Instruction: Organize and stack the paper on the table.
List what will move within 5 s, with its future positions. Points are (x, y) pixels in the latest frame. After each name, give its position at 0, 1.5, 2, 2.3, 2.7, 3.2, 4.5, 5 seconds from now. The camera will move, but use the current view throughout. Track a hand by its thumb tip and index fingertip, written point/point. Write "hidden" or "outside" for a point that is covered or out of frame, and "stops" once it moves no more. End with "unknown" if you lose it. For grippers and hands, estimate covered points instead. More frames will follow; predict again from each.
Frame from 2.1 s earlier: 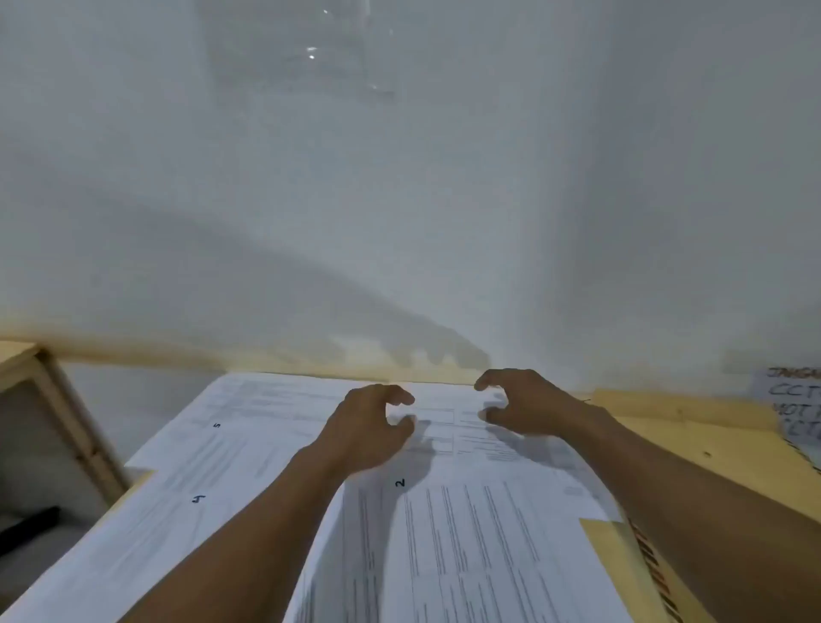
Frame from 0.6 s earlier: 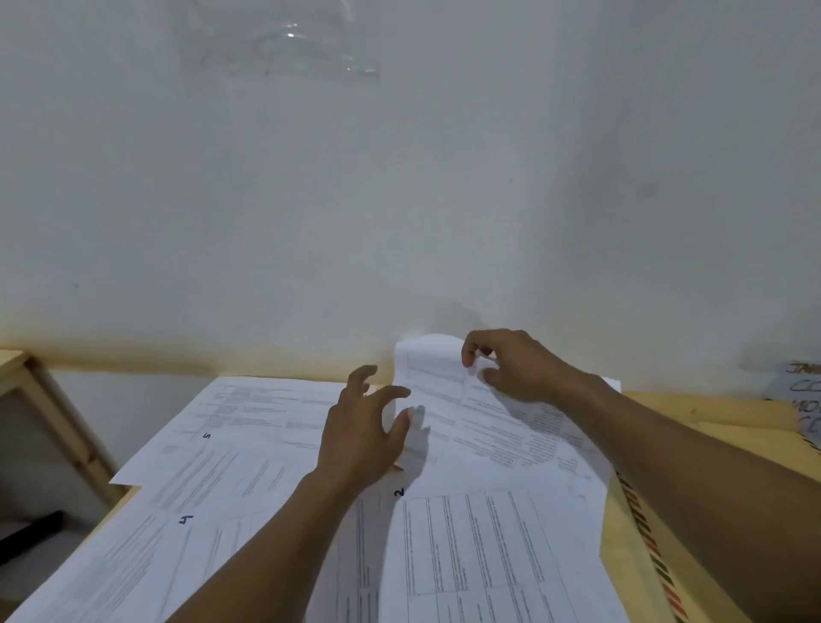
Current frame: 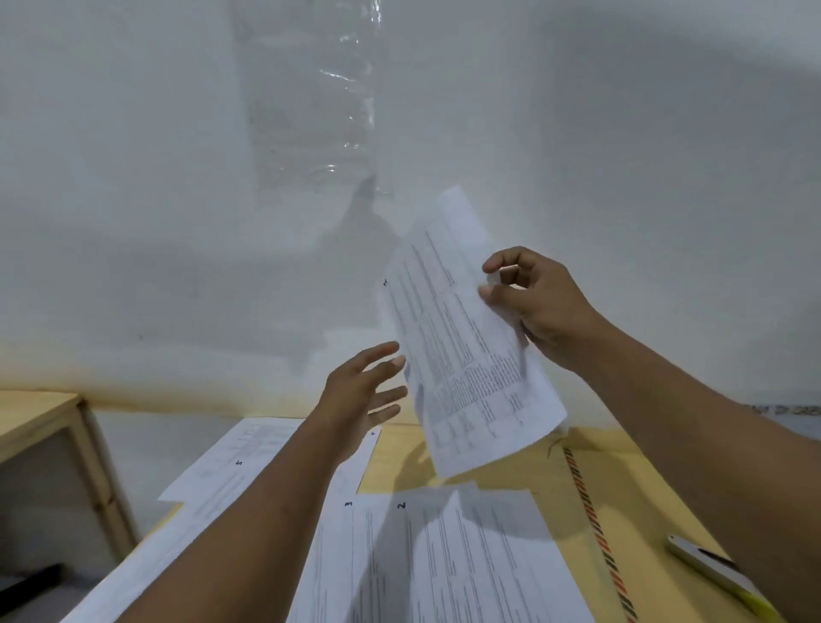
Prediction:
printed paper sheet numbered 1: (464, 340) (426, 481) (386, 511) (324, 567) (339, 573) (369, 552) (216, 547) (233, 554)
printed paper sheet numbered 2: (488, 565) (547, 584) outside outside hidden hidden hidden hidden
printed paper sheet numbered 3: (369, 565) (369, 565) (369, 565) outside outside outside hidden hidden
printed paper sheet numbered 4: (321, 565) (321, 565) (321, 565) (321, 565) (321, 565) (321, 565) (321, 565) outside
left hand: (404, 360)/(401, 347) (377, 462)/(384, 450) (331, 479)/(342, 456) (285, 520)/(296, 491) (305, 517)/(319, 488) (331, 496)/(339, 475) (145, 563)/(165, 533) (171, 561)/(191, 534)
right hand: (481, 291)/(484, 278) (495, 412)/(506, 377) (472, 433)/(471, 414) (453, 539)/(456, 495) (456, 532)/(466, 476) (476, 474)/(478, 431) (332, 558)/(346, 498) (332, 551)/(353, 481)

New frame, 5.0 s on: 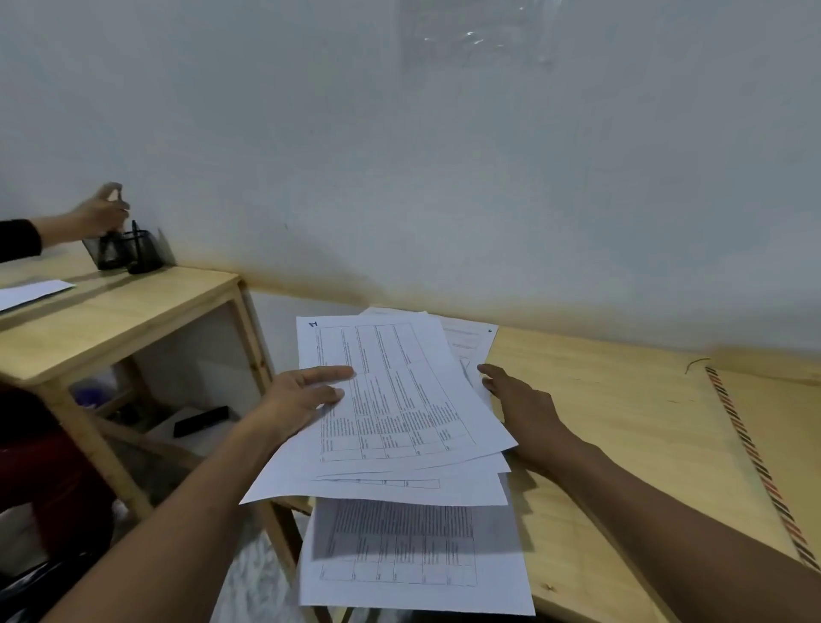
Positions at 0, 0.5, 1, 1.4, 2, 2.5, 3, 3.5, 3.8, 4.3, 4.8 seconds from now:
printed paper sheet numbered 1: (385, 398) (394, 414) (439, 382) (411, 387) (319, 407) (345, 411) (357, 418) (367, 425) (378, 409) (389, 375) (359, 383)
printed paper sheet numbered 4: (413, 533) (535, 482) (591, 433) hidden hidden hidden hidden hidden hidden hidden hidden
printed paper sheet numbered 5: (462, 362) (462, 362) (462, 362) (462, 362) (462, 362) (459, 464) (473, 480) (476, 493) (492, 482) hidden hidden
printed paper sheet numbered 6: (464, 338) (464, 338) (464, 338) (464, 338) (464, 338) (464, 338) (464, 338) (464, 338) (449, 331) (431, 323) (418, 318)
left hand: (338, 395)/(351, 379) (347, 392)/(361, 376) (401, 350)/(402, 330) (368, 376)/(377, 363) (270, 415)/(284, 392) (305, 402)/(319, 381) (320, 401)/(334, 386) (326, 406)/(341, 389) (337, 388)/(348, 373) (349, 365)/(355, 348) (328, 379)/(336, 361)
right hand: (466, 412)/(482, 362) (507, 368)/(506, 337) (516, 287)/(519, 271) (473, 336)/(461, 313) (418, 402)/(437, 364) (463, 388)/(451, 357) (452, 396)/(458, 373) (459, 399)/(457, 372) (460, 363)/(458, 340) (443, 320)/(453, 315) (458, 350)/(458, 337)

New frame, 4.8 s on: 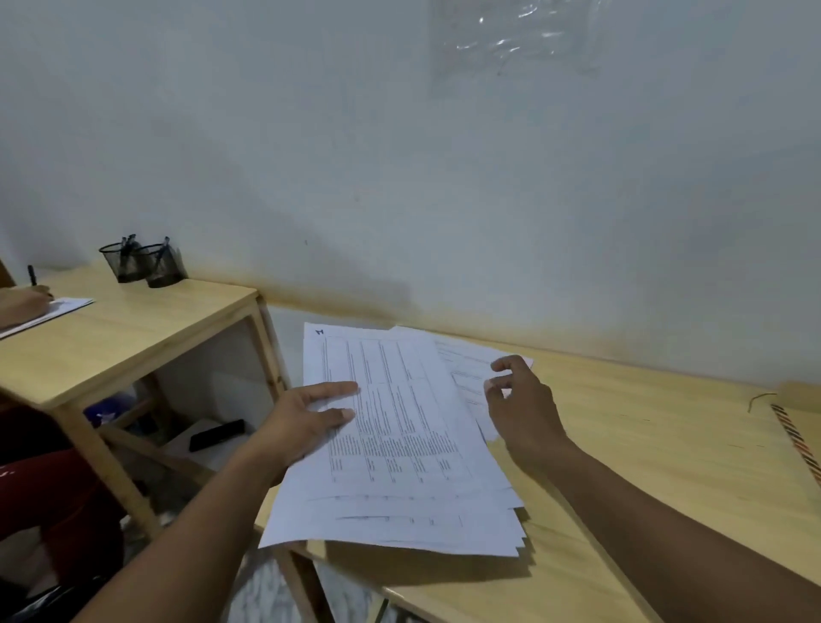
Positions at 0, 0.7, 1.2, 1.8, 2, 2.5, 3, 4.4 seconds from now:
printed paper sheet numbered 1: (385, 417) (413, 416) (443, 436) (476, 412) (502, 406) (618, 359) (725, 326) (726, 356)
printed paper sheet numbered 6: (468, 372) (513, 409) (549, 446) (590, 456) hidden hidden hidden hidden
left hand: (352, 413)/(360, 393) (374, 408)/(381, 387) (405, 422)/(416, 400) (437, 406)/(445, 385) (463, 394)/(467, 375) (570, 336)/(578, 319) (659, 288)/(671, 271) (649, 312)/(664, 297)
right hand: (492, 382)/(492, 368) (533, 416)/(538, 419) (562, 415)/(578, 401) (572, 377)/(570, 350) (593, 348)/(594, 325) (694, 352)/(693, 348) (817, 303)/(812, 293) outside/(815, 319)

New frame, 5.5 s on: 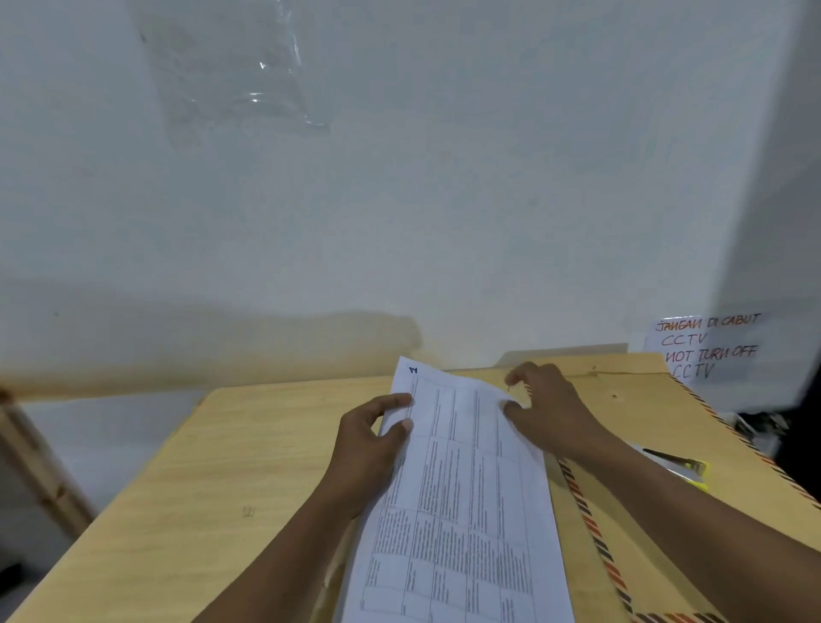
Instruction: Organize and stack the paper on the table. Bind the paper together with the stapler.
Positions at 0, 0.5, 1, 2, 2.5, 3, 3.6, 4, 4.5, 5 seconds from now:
printed paper sheet numbered 1: (455, 501) (470, 530) (475, 529) (478, 533) (476, 531) (479, 530) (476, 531) (511, 552) (490, 549) (489, 540)
silver and yellow stapler: (673, 468) (673, 468) (673, 468) (673, 468) (673, 468) (673, 468) (673, 468) (673, 468) (627, 430) (584, 394)
left hand: (406, 418)/(412, 399) (411, 449)/(423, 430) (406, 415)/(402, 397) (394, 422)/(394, 409) (396, 410)/(402, 411) (402, 412)/(402, 411) (406, 411)/(399, 405) (434, 424)/(432, 411) (422, 417)/(421, 408) (410, 407)/(409, 397)
right hand: (502, 402)/(506, 385) (453, 390)/(444, 391) (446, 394)/(437, 396) (428, 401)/(421, 403) (424, 399)/(420, 406) (429, 402)/(423, 407) (433, 398)/(424, 404) (468, 418)/(463, 418) (612, 447)/(610, 424) (577, 372)/(581, 389)

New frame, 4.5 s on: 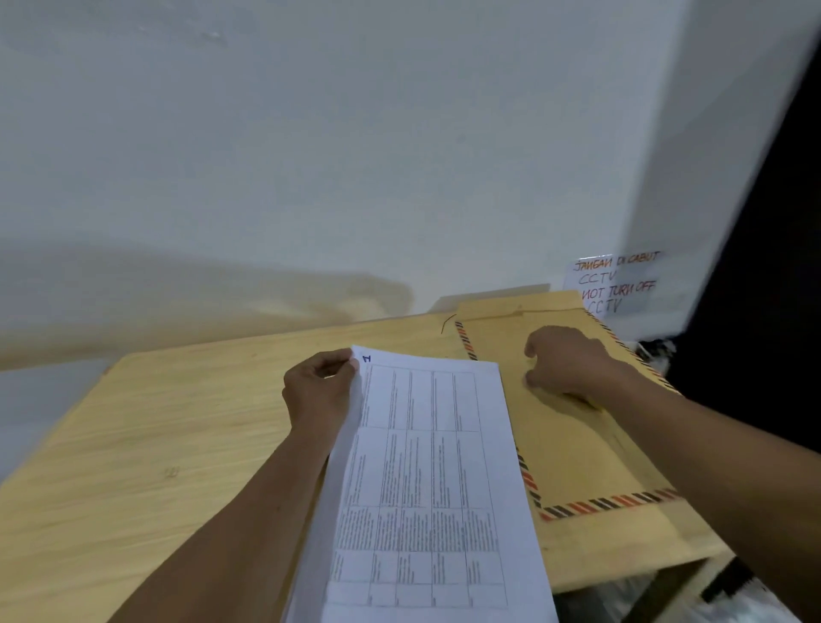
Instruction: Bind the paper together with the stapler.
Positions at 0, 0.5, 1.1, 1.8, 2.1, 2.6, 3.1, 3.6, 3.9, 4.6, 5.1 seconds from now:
printed paper sheet numbered 1: (423, 475) (419, 468) (397, 444) (383, 440) (380, 441) (381, 436) (382, 435) (381, 437) (381, 437) stops
silver and yellow stapler: (538, 355) (504, 325) (363, 289) (359, 299) (357, 292) (349, 292) (345, 297) (347, 302) (344, 305) (344, 304) (346, 290)
left hand: (356, 362)/(353, 353) (342, 353)/(340, 342) (329, 346)/(327, 335) (325, 348)/(323, 335) (323, 348)/(320, 335) (322, 347)/(318, 335) (323, 346)/(318, 334) (323, 347)/(318, 335) (322, 347)/(318, 335) (323, 348)/(319, 337) (309, 352)/(305, 342)
right hand: (532, 375)/(531, 355) (501, 308)/(504, 323) (348, 274)/(369, 286) (363, 279)/(361, 283) (350, 274)/(358, 293) (342, 298)/(346, 306) (339, 297)/(341, 313) (340, 308)/(343, 317) (335, 310)/(338, 317) (336, 311)/(338, 313) (333, 295)/(345, 298)

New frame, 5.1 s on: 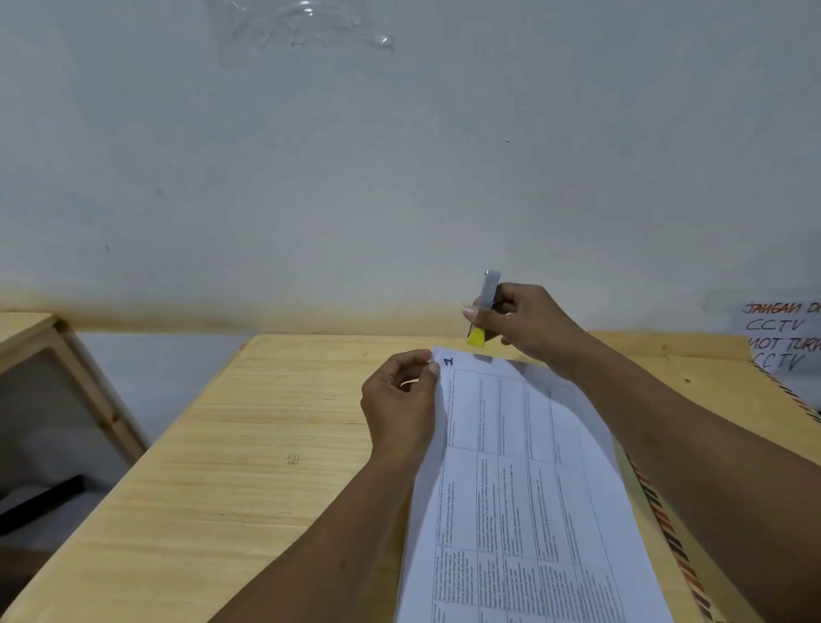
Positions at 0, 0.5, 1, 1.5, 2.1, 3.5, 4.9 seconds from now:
silver and yellow stapler: (484, 308) (469, 388) (465, 413) (467, 410) stops
brown envelope with striped border: (718, 430) (718, 430) (718, 430) (718, 430) (718, 430) (793, 472) (769, 506)
left hand: (431, 365)/(429, 355) (409, 387)/(415, 383) (409, 398)/(416, 392) (408, 397)/(417, 394) (406, 394)/(419, 391) (704, 452)/(704, 441) (671, 462)/(645, 435)
right hand: (465, 310)/(474, 314) (459, 402)/(459, 383) (457, 426)/(456, 405) (460, 420)/(456, 404) (459, 419)/(458, 395) (781, 471)/(760, 475) (695, 443)/(688, 412)

